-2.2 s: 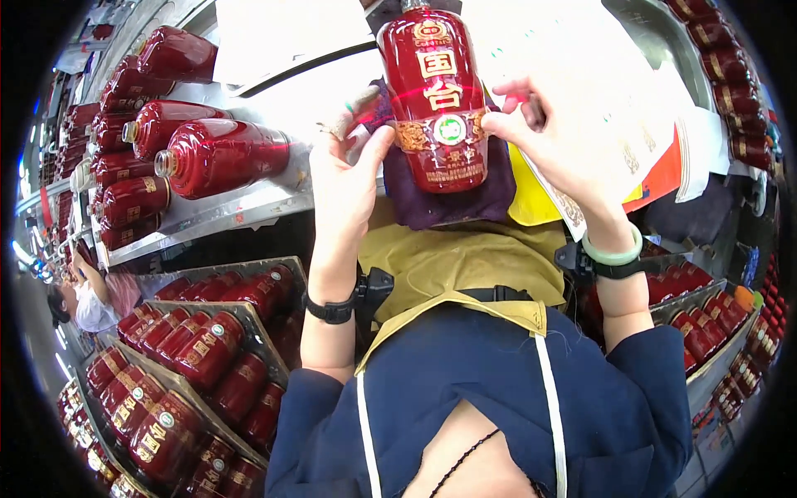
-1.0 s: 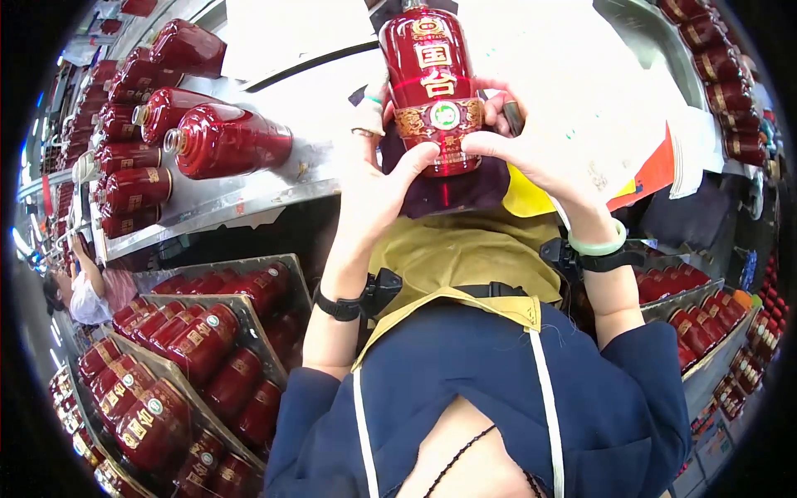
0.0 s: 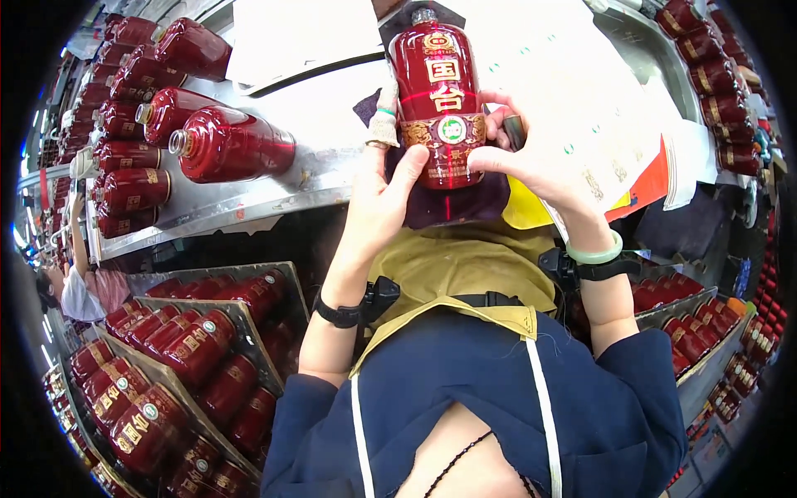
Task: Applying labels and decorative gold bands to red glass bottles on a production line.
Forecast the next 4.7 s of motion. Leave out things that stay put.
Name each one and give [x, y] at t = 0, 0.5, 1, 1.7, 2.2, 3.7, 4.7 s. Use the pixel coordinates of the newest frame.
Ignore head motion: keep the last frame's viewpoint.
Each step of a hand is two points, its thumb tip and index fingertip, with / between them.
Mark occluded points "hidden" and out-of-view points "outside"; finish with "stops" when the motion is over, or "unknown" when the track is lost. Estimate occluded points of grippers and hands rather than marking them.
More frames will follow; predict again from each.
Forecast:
dark flat scraper card: [514, 131] [512, 132] [514, 130] [521, 128] [483, 145] [498, 151] [506, 129]
left hand: [432, 152]/[392, 95] [432, 154]/[392, 96] [432, 153]/[391, 93] [429, 154]/[392, 98] [371, 162]/[376, 92] [451, 183]/[404, 121] [438, 177]/[410, 126]
right hand: [468, 161]/[473, 98] [467, 160]/[472, 98] [468, 160]/[472, 96] [506, 128]/[514, 78] [493, 196]/[468, 181] [458, 179]/[478, 95] [465, 129]/[471, 97]

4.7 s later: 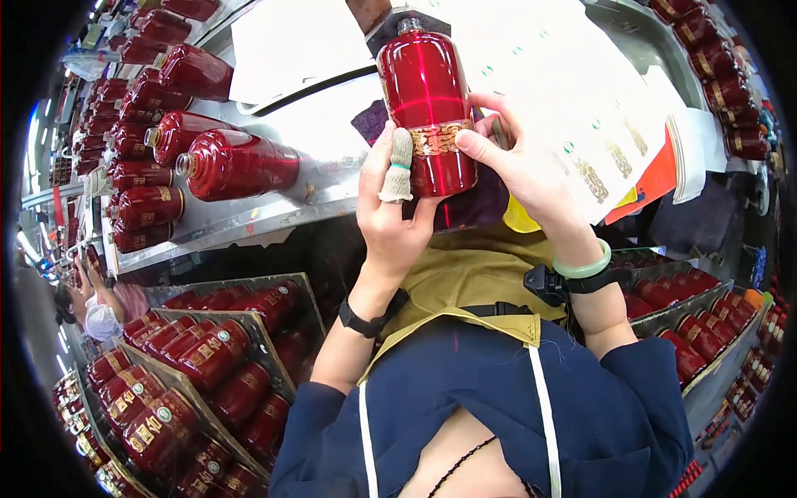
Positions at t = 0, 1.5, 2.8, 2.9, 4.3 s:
dark flat scraper card: [501, 132] [512, 158] [511, 142] [510, 142] [507, 125]
left hand: [437, 185]/[403, 136] [408, 153]/[380, 107] [426, 135]/[386, 94] [426, 135]/[385, 95] [459, 198]/[380, 106]
right hand: [458, 136]/[464, 102] [479, 149]/[498, 136] [482, 133]/[498, 129] [483, 133]/[498, 129] [504, 112]/[504, 96]

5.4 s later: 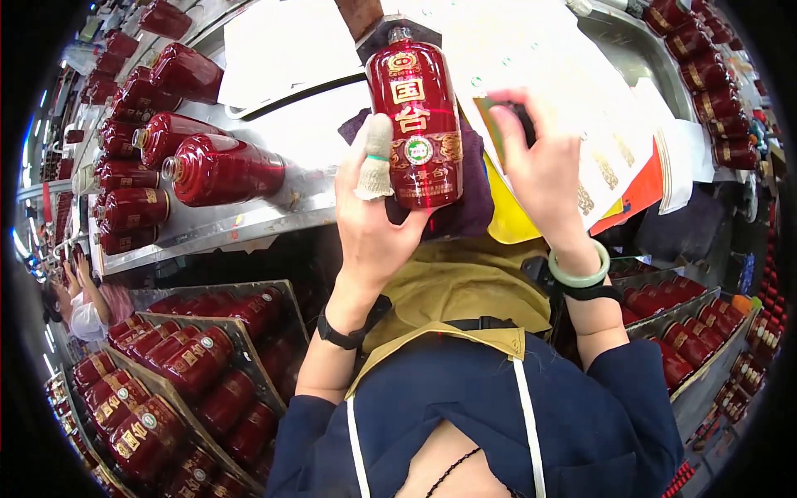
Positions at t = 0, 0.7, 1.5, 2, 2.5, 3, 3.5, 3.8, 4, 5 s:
dark flat scraper card: [501, 127] [470, 140] [485, 141] [476, 117] [507, 132] [492, 140] [477, 158] [462, 122] [455, 124] [416, 138]
ornate gold band label with green emblem: [422, 151] [419, 151] [414, 153] [419, 152] [428, 153] [441, 149] [430, 152] [442, 150] [442, 148] [416, 153]
left hand: [427, 197]/[390, 129] [425, 197]/[389, 136] [420, 197]/[433, 151] [430, 193]/[400, 137] [431, 197]/[379, 121] [425, 144]/[384, 97] [446, 195]/[371, 101] [445, 192]/[376, 113] [446, 190]/[373, 110] [432, 198]/[370, 128]
right hand: [500, 111]/[495, 97] [494, 172]/[471, 166] [441, 153]/[461, 139] [491, 126]/[481, 105] [519, 122]/[521, 89] [502, 132]/[495, 102] [477, 151]/[478, 128] [464, 140]/[456, 110] [449, 193]/[427, 182] [447, 137]/[438, 125]

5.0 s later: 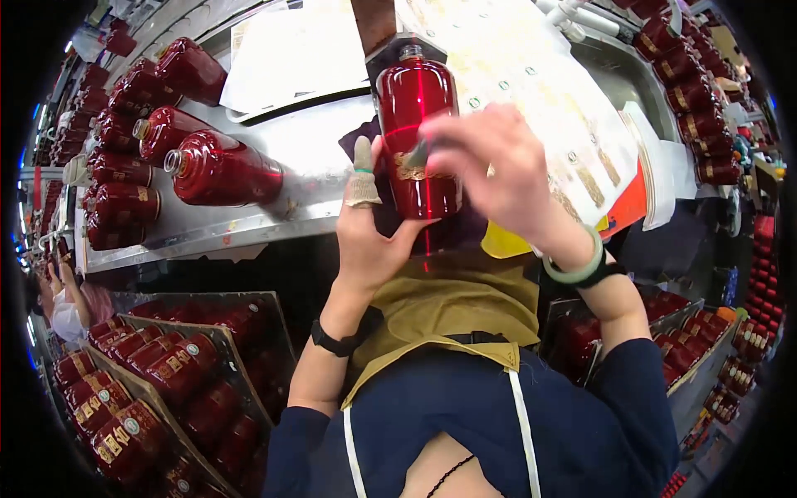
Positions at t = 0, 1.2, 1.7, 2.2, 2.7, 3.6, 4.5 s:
dark flat scraper card: [421, 152] [520, 127] [503, 149] [467, 181] [477, 214] [502, 191] [467, 189]
ornate gold band label with green emblem: [416, 167] [435, 160] [430, 157] stops
left hand: [429, 212]/[374, 141] [437, 228]/[437, 181] [412, 209]/[406, 171] [411, 207]/[405, 177] [408, 208]/[385, 164] [444, 174]/[396, 130] [408, 179]/[383, 128]
right hand: [449, 152]/[443, 141] [517, 135]/[530, 120] [505, 158]/[514, 140] [482, 204]/[476, 195] [489, 210]/[488, 198] [511, 198]/[511, 186] [483, 216]/[473, 207]

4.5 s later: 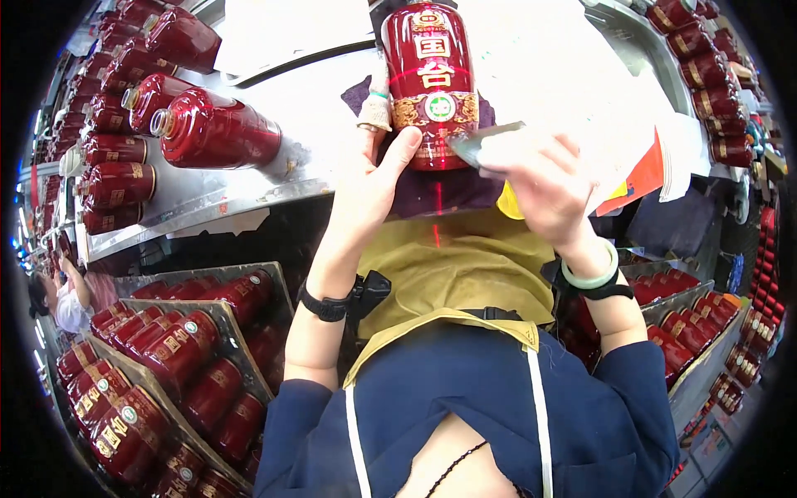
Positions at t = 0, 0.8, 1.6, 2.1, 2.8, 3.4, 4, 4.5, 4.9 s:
dark flat scraper card: [483, 141] [441, 178] [429, 164] [506, 10] [434, 65] [414, 133] [471, 111] [443, 191] [459, 102]
ornate gold band label with green emblem: [438, 107] [437, 110] [446, 112] [455, 112] [436, 116] [408, 116] [431, 113] [429, 112] [422, 115]
left hand: [418, 130]/[389, 79] [451, 164]/[381, 74] [455, 157]/[360, 80] [440, 164]/[434, 94] [438, 167]/[393, 100] [431, 166]/[391, 88] [428, 170]/[387, 89] [430, 158]/[386, 87] [429, 160]/[387, 85]
right hand: [502, 170]/[490, 159] [467, 166]/[458, 157] [456, 173]/[434, 159] [510, 23]/[507, 1] [449, 61]/[444, 46] [448, 93]/[434, 88] [492, 140]/[483, 126] [479, 173]/[464, 168] [483, 122]/[472, 107]

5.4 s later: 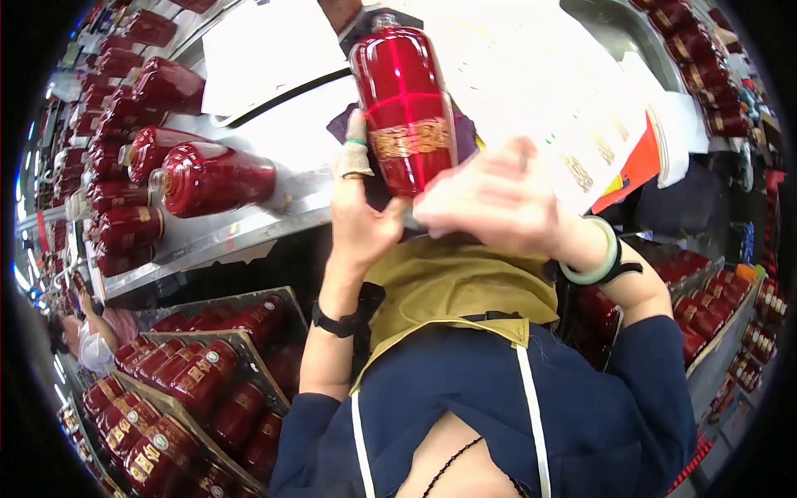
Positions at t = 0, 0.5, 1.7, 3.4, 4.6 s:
dark flat scraper card: [413, 217] [428, 165] [498, 83] hidden [527, 189]
small narrow label strip: hidden hidden hidden [649, 110] [450, 188]
left hand: [413, 185]/[359, 116] [412, 188]/[361, 118] [415, 181]/[366, 117] [418, 180]/[360, 117] [414, 204]/[368, 132]
right hand: [443, 203]/[427, 202] [453, 181]/[437, 181] [499, 74]/[497, 55] [639, 88]/[654, 111] [478, 184]/[487, 184]

